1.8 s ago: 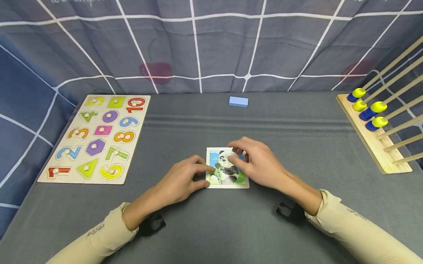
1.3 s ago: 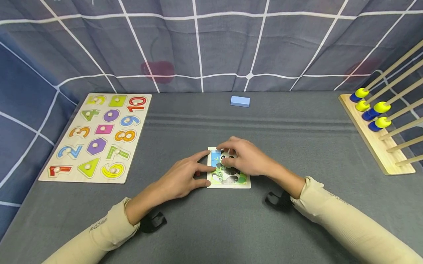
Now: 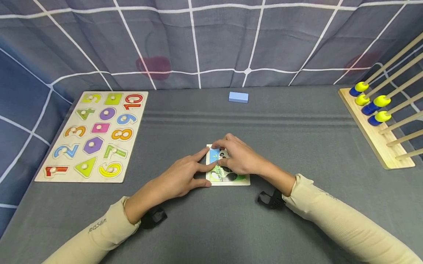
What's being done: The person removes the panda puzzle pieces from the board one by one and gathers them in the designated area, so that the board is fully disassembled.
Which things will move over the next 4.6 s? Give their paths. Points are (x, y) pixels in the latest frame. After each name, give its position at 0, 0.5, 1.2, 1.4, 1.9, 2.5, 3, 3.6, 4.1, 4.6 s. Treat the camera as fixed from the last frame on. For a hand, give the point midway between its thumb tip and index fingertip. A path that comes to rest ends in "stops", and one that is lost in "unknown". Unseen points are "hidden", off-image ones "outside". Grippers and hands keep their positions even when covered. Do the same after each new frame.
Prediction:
mostly blue sky corner puzzle piece: (215, 153) (214, 153) (214, 153) (215, 153) (215, 153) (221, 148) (252, 142) (259, 143) stops
right hand: (213, 156) (213, 156) (214, 155) (214, 155) (214, 154) (222, 149) (252, 143) (260, 143) stops

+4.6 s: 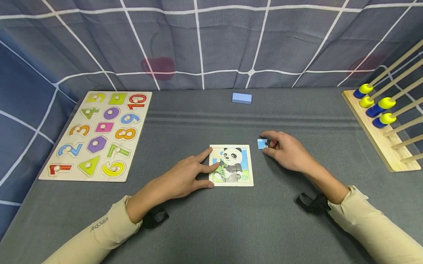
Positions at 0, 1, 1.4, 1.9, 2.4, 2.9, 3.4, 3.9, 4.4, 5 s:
white panda face puzzle piece: (231, 154) (231, 154) (231, 154) (230, 154) (229, 154) (230, 152) (229, 152) (230, 151) (233, 151) (245, 153)
right hand: (261, 143) (223, 156) (224, 159) (224, 159) (224, 159) (226, 155) (228, 154) (229, 151) (233, 151) (247, 153)

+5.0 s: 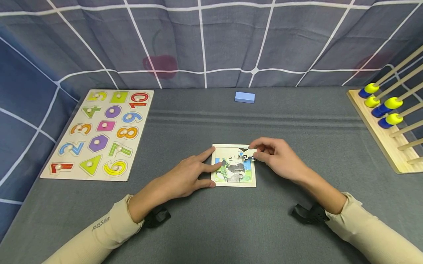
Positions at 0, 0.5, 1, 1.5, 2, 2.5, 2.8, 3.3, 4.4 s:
white panda face puzzle piece: (248, 153) (267, 150) (279, 146) (282, 143) stops
right hand: (251, 153) (269, 148) (283, 143) (285, 142) (283, 143) (283, 143) (283, 143) (283, 143) (245, 161)

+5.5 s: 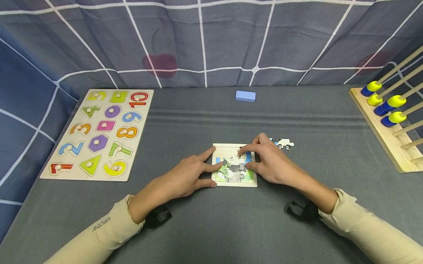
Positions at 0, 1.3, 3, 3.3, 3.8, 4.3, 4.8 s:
blue corner puzzle piece with panda ear: (246, 155) (246, 152) (280, 147) (300, 143) (304, 144) stops
right hand: (241, 161) (245, 153) (280, 146) (300, 140) (305, 143) stops

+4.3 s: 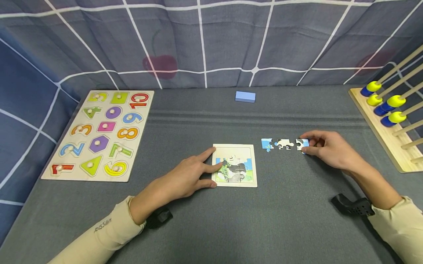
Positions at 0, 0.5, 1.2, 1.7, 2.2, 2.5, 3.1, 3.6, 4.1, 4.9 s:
left hand: (219, 177) (219, 177) (217, 172) (215, 173) (214, 171) stops
right hand: (302, 144) (301, 144) (264, 157) (232, 167) (225, 167) stops

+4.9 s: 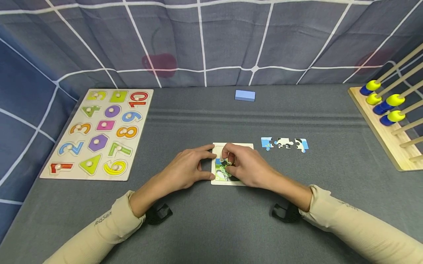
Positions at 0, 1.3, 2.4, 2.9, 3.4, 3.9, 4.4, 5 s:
blue and green bamboo puzzle piece: (222, 164) (233, 159) (269, 159) (269, 159) (270, 158) (269, 158) (272, 157) (274, 156)
right hand: (225, 166) (236, 160) (273, 161) (272, 160) (273, 159) (271, 157) (244, 163) (232, 167)

